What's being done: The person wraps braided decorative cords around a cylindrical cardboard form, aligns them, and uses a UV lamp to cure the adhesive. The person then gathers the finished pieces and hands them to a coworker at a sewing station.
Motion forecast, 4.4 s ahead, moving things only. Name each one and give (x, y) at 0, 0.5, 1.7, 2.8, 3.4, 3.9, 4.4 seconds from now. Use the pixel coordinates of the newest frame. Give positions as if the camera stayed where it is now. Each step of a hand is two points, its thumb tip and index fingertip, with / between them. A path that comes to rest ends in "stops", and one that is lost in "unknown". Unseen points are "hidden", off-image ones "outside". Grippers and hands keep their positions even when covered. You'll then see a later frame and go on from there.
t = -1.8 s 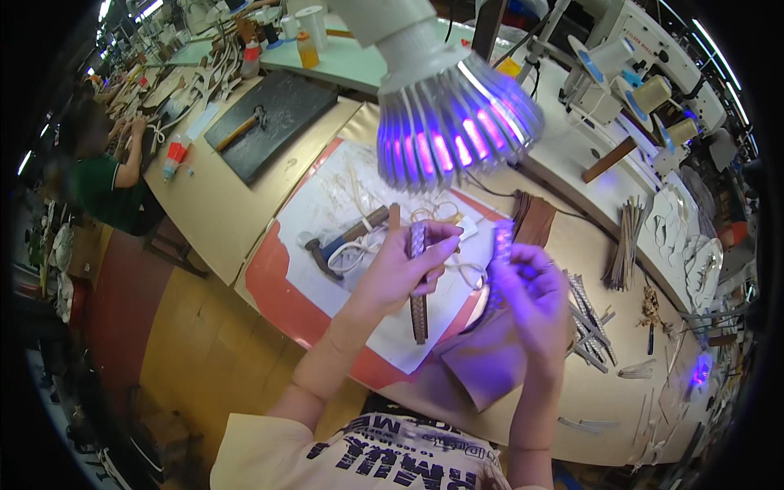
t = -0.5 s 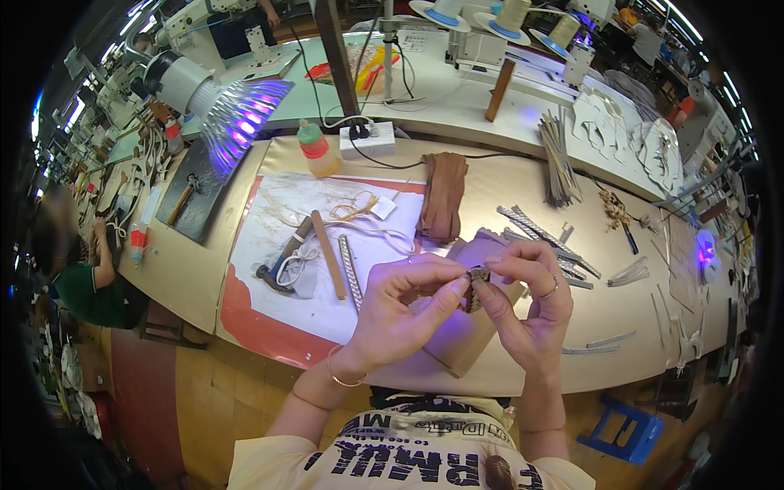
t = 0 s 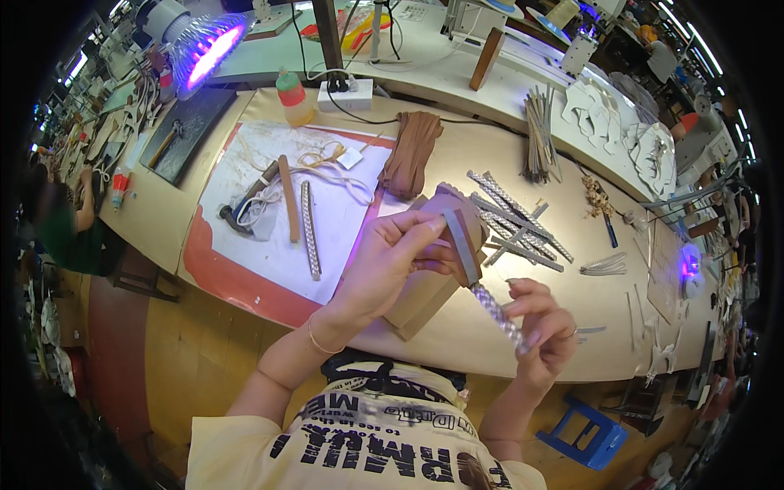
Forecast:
silver braided cord: (494, 311) (511, 290) (488, 289) (491, 340) (442, 282) (447, 285) (474, 296)
brown leather backing strip: (463, 251) (501, 274) (492, 295) (466, 309) (448, 288) (439, 293) (472, 305)
left hand: (436, 220)/(452, 225) (488, 282)/(497, 265) (484, 286)/(493, 267) (441, 293)/(461, 284) (449, 293)/(453, 280) (429, 254)/(441, 244) (446, 300)/(458, 289)
right hand: (507, 344)/(526, 340) (509, 292)/(533, 285) (498, 269)/(504, 244) (465, 323)/(474, 312) (462, 271)/(460, 261) (449, 268)/(447, 276) (459, 304)/(477, 286)

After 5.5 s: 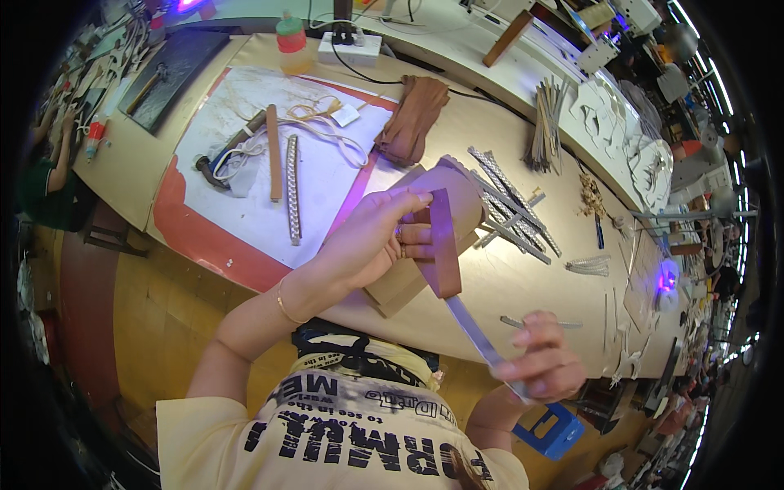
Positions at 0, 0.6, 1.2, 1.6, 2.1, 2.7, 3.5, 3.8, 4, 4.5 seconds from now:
silver braided cord: (483, 344) (569, 427) (552, 312) (519, 290) (465, 262) (454, 280) (475, 296) (479, 303) (513, 286) (427, 229)
brown leather backing strip: (445, 245) (414, 229) (408, 222) (408, 222) (408, 222) (408, 222) (435, 260) (439, 262) (428, 245) (418, 238)
left hand: (423, 197)/(442, 200) (383, 170)/(387, 168) (368, 196)/(358, 170) (450, 283)/(459, 267) (445, 243)/(453, 244) (451, 264)/(450, 258) (414, 305)/(425, 259) (413, 302)/(421, 255) (413, 301)/(420, 254) (400, 289)/(398, 241)
right hand: (522, 389)/(530, 383) (623, 398)/(636, 379) (578, 276)/(587, 264) (531, 265)/(569, 231) (469, 283)/(486, 246) (450, 286)/(448, 286) (477, 302)/(470, 305) (486, 308)/(479, 311) (518, 289)/(509, 295) (439, 229)/(433, 249)

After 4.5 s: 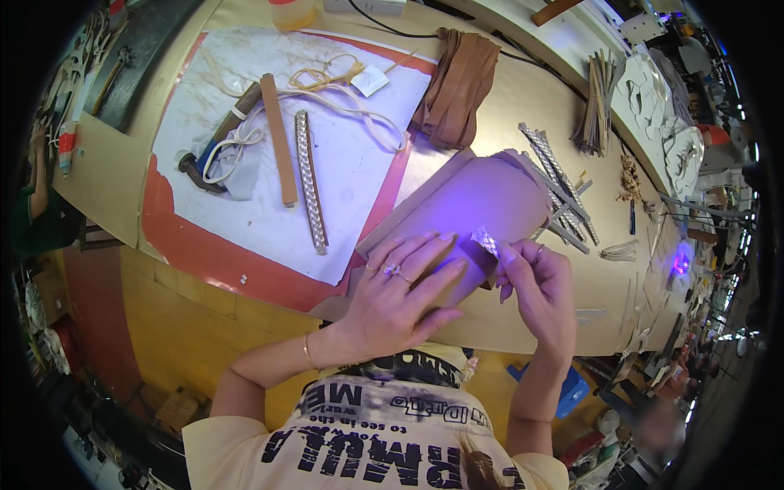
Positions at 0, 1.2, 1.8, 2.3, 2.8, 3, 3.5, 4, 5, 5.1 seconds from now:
silver braided cord: (488, 244) (475, 249) (474, 249) (474, 248) (476, 251) (478, 253) (472, 256) (470, 254) (474, 268) (474, 268)
left hand: (454, 312)/(455, 260) (458, 312)/(460, 257) (460, 314)/(459, 251) (464, 321)/(463, 249) (467, 333)/(466, 238) (462, 337)/(465, 236) (453, 337)/(459, 236) (451, 337)/(455, 233) (453, 338)/(471, 247) (452, 339)/(470, 248)
right hand: (503, 248)/(493, 267) (488, 250)/(492, 271) (490, 251)/(494, 272) (489, 250)/(494, 270) (489, 251)/(492, 270) (492, 258)/(495, 279) (491, 271)/(490, 283) (486, 270)/(484, 281) (488, 283)/(484, 292) (487, 283)/(484, 292)

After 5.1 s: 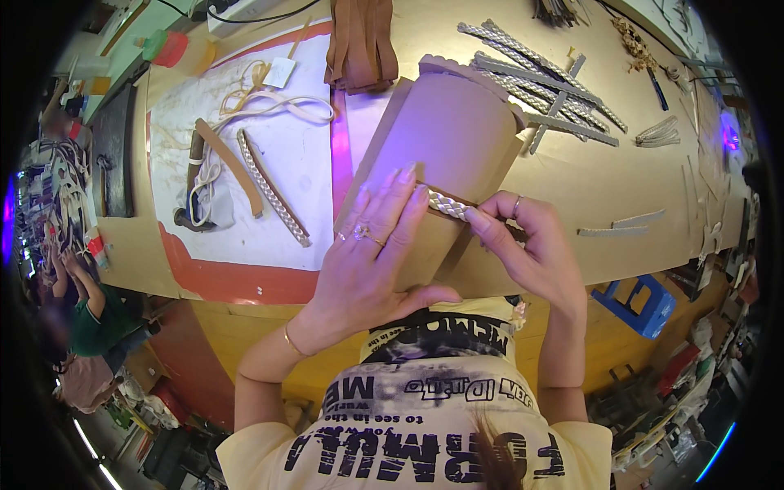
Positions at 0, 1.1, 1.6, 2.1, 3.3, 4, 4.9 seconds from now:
silver braided cord: (450, 206) (434, 195) (439, 200) (435, 198) (435, 207) (426, 197) (433, 196)
brown leather backing strip: (447, 200) (429, 203) (435, 204) (428, 192) (436, 205) (422, 202) (428, 200)
left hand: (451, 295)/(421, 187) (443, 294)/(412, 174) (443, 296)/(409, 176) (444, 304)/(434, 190) (437, 302)/(438, 194) (413, 240)/(412, 191) (448, 272)/(449, 216)
right hand: (473, 218)/(480, 229) (456, 204)/(467, 221) (466, 216)/(474, 229) (467, 221)/(476, 239) (472, 235)/(467, 245) (456, 220)/(451, 240) (470, 222)/(471, 238)

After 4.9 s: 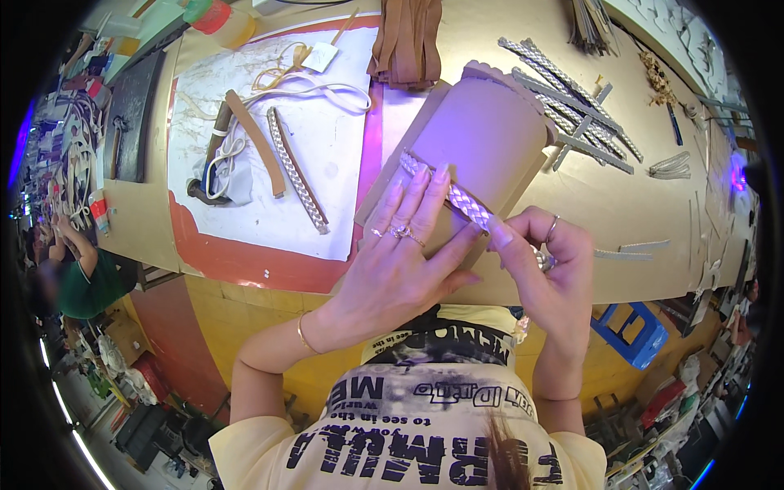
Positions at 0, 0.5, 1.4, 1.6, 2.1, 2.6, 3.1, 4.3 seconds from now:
silver braided cord: (463, 201) (465, 208) (465, 210) (465, 210) (457, 209) (449, 213) (454, 219) (435, 210)
left hand: (465, 278)/(475, 222) (471, 311)/(452, 208) (464, 299)/(466, 223) (464, 301)/(466, 223) (463, 304)/(461, 224) (453, 308)/(455, 223) (450, 305)/(454, 222) (445, 307)/(449, 220)
right hand: (499, 228)/(496, 245) (499, 237)/(494, 250) (509, 236)/(499, 248) (503, 234)/(496, 243) (491, 229)/(480, 236) (491, 237)/(479, 248) (497, 251)/(494, 259) (472, 230)/(459, 261)

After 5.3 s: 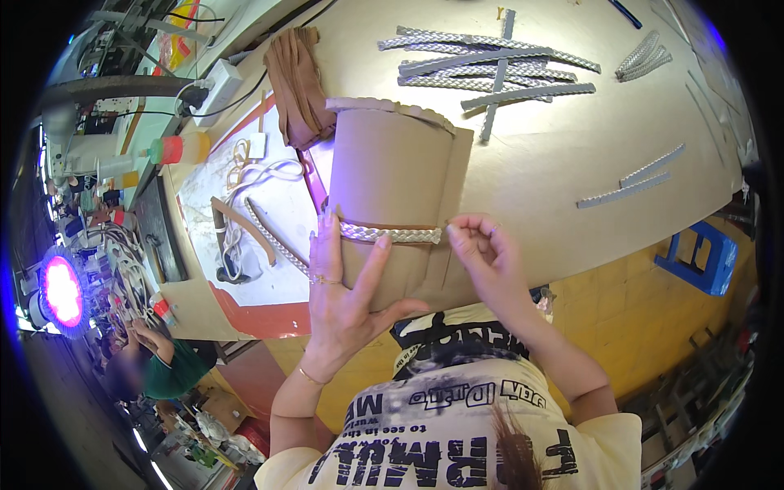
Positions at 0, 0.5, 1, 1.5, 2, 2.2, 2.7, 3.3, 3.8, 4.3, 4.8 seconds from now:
silver braided cord: (383, 234) (388, 226) (412, 214) (342, 279) (382, 290) (355, 275) (299, 260) (293, 248) (289, 248) (287, 250) (277, 246)
brown leather backing strip: (383, 227) (391, 221) (411, 220) (335, 268) (385, 300) (356, 281) (299, 264) (291, 252) (288, 253) (286, 255) (276, 250)
brown strap with silver braid: (247, 228) (247, 228) (247, 228) (247, 228) (247, 228) (258, 214) (255, 237) (252, 260) (249, 254) (256, 257) (270, 245)
left hand: (420, 306)/(385, 235) (377, 298)/(327, 249) (341, 225)/(348, 202) (360, 320)/(354, 311) (248, 227)/(240, 227) (263, 216)/(250, 215) (257, 239)/(259, 237) (237, 261)/(276, 269) (235, 275)/(293, 289) (241, 276)/(302, 286) (267, 261)/(303, 234)
right hand: (446, 238)/(443, 226) (460, 239)/(459, 244) (501, 233)/(500, 236) (461, 261)/(447, 183) (366, 286)/(378, 268) (333, 254)/(339, 237) (281, 248)/(287, 237) (277, 233)/(278, 219) (272, 235)/(274, 221) (268, 234)/(271, 221) (259, 235)/(265, 218)

